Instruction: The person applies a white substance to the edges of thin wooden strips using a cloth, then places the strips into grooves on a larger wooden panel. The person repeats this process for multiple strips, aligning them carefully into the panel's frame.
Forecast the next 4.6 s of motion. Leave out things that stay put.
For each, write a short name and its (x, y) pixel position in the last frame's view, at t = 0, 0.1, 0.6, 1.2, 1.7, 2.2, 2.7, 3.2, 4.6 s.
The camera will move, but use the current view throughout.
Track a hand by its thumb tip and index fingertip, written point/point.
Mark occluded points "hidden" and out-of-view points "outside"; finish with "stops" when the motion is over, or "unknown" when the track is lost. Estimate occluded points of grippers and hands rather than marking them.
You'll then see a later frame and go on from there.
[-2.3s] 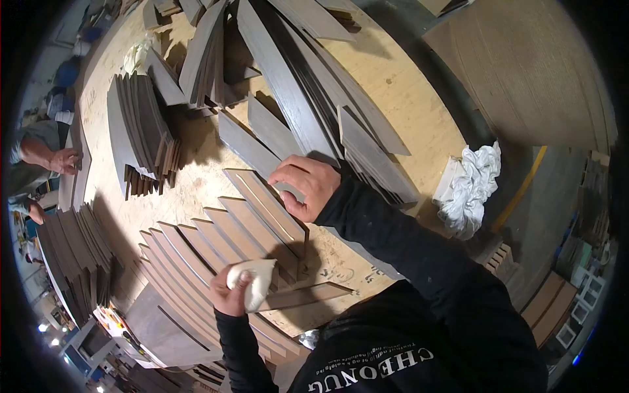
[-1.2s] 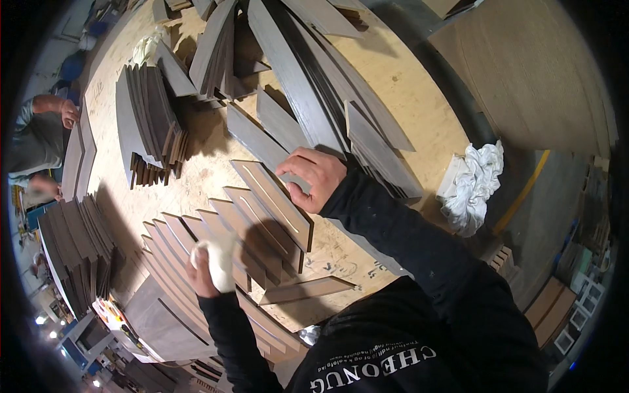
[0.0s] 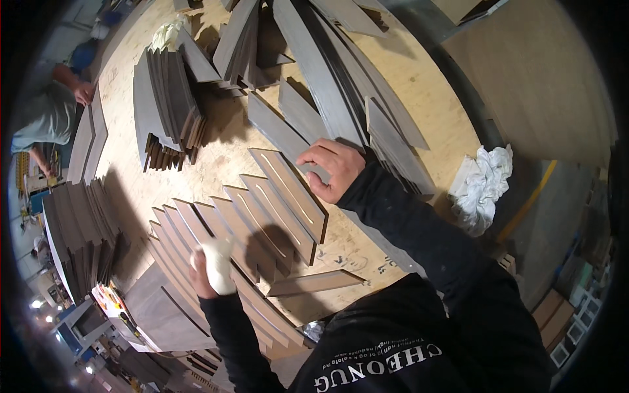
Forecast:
white squeezable glue pouch: (215, 265) (235, 286) (233, 273) (202, 262) (228, 284) (192, 226) (311, 303) (307, 303) (183, 243)
left hand: (197, 252)/(211, 246) (220, 272)/(228, 270) (222, 257)/(227, 259) (185, 251)/(196, 245) (216, 270)/(221, 272) (178, 213)/(183, 214) (302, 290)/(305, 292) (298, 293)/(301, 294) (166, 233)/(174, 231)

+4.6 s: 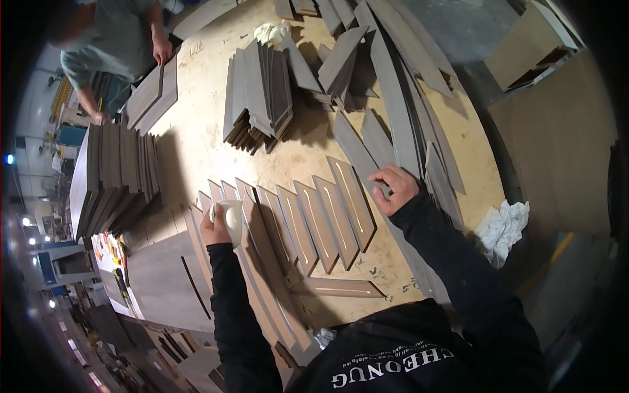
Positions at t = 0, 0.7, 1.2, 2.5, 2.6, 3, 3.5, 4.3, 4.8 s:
white squeezable glue pouch: (229, 220) (293, 353) (242, 306) (282, 350) (286, 351) (212, 258) (200, 208) (260, 340) (213, 294)
left hand: (217, 204)/(223, 207) (280, 347)/(285, 345) (225, 300)/(235, 298) (271, 343)/(276, 342) (276, 345)/(278, 344) (198, 250)/(203, 248) (189, 191)/(192, 193) (248, 332)/(252, 331) (198, 288)/(206, 288)

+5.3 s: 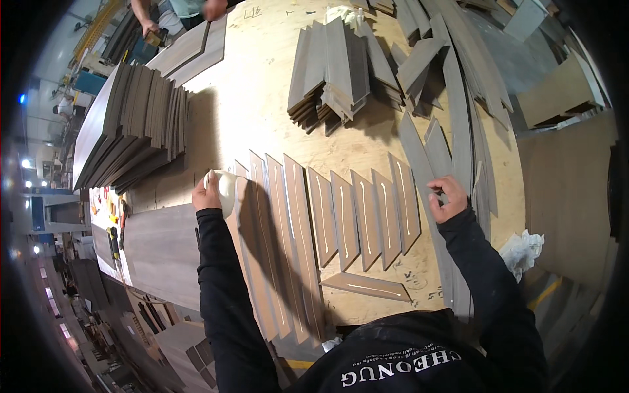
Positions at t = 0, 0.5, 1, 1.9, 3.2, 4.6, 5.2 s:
white squeezable glue pouch: (223, 191) (222, 224) (249, 308) (241, 304) hidden (197, 219) (217, 200)
left hand: (211, 171)/(214, 173) (211, 206)/(213, 208) (236, 295)/(242, 297) (231, 293)/(235, 293) (214, 246)/(222, 230) (191, 216)/(196, 208) (218, 193)/(211, 194)

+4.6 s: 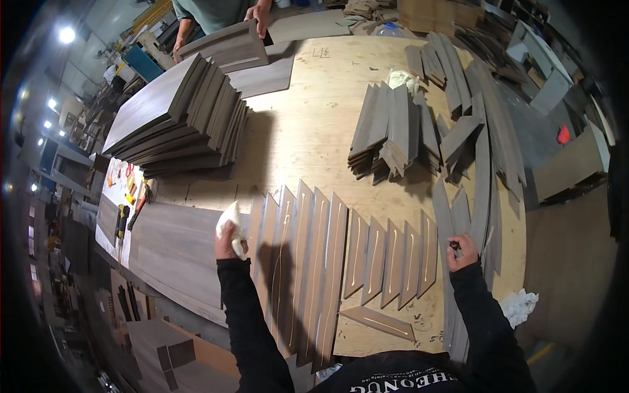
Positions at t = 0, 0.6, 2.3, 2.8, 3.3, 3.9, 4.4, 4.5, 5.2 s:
white squeezable glue pouch: (232, 228) (253, 217) (236, 358) (234, 330) (241, 230) (239, 199) (231, 217) (228, 228) (221, 303)
left hand: (228, 223)/(232, 218) (256, 210)/(247, 210) (249, 354)/(238, 357) (248, 328)/(234, 332) (257, 231)/(239, 235) (249, 195)/(234, 202) (243, 215)/(229, 221) (241, 227)/(227, 232) (234, 302)/(221, 307)

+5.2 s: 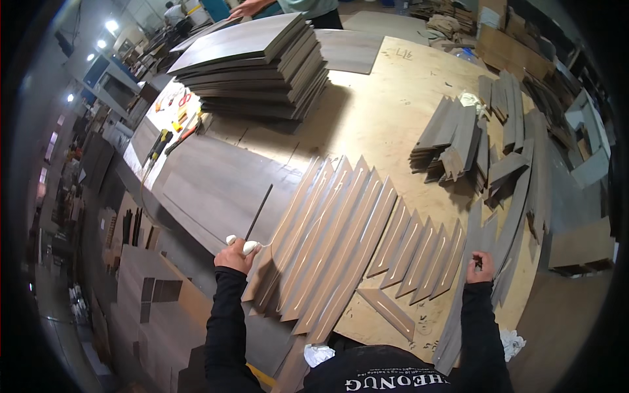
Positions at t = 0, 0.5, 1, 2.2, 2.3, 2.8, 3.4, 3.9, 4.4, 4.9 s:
white squeezable glue pouch: (245, 246) (224, 295) (242, 253) (278, 224) (286, 232) (271, 275) (262, 264) (301, 255) (316, 221) (282, 291)
left hand: (259, 248)/(243, 250) (237, 295)/(222, 299) (255, 256)/(239, 258) (288, 222)/(275, 220) (299, 232)/(285, 231) (285, 279)/(269, 277) (272, 265)/(258, 264) (312, 258)/(300, 255) (327, 225)/(310, 223) (293, 292)/(277, 291)

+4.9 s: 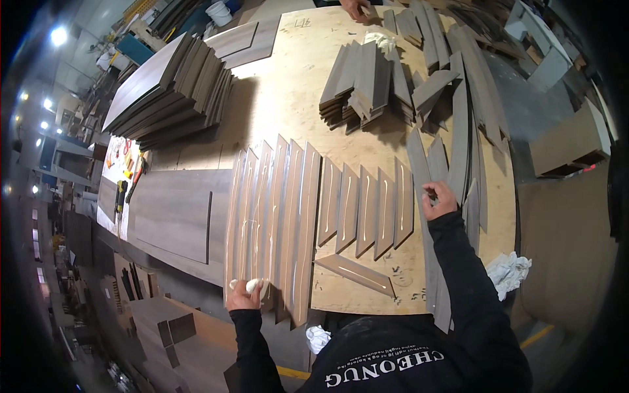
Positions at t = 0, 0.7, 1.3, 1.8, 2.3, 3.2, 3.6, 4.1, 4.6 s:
white squeezable glue pouch: (252, 286) (252, 180) (255, 214) (265, 236) (274, 296) (310, 254) (369, 295) (433, 276) (467, 333)
left hand: (261, 283)/(248, 287) (264, 179)/(250, 183) (269, 215)/(251, 214) (279, 239)/(264, 237) (249, 286)/(276, 282) (318, 260)/(309, 250) (350, 273)/(377, 286) (430, 262)/(457, 255) (465, 322)/(485, 311)
right hand: (428, 196)/(428, 187) (427, 196)/(427, 188) (427, 195)/(428, 187) (427, 195)/(428, 186) (430, 198)/(432, 184) (393, 382)/(399, 380) (407, 337)/(420, 324) (456, 343)/(469, 322) (472, 333)/(474, 311)

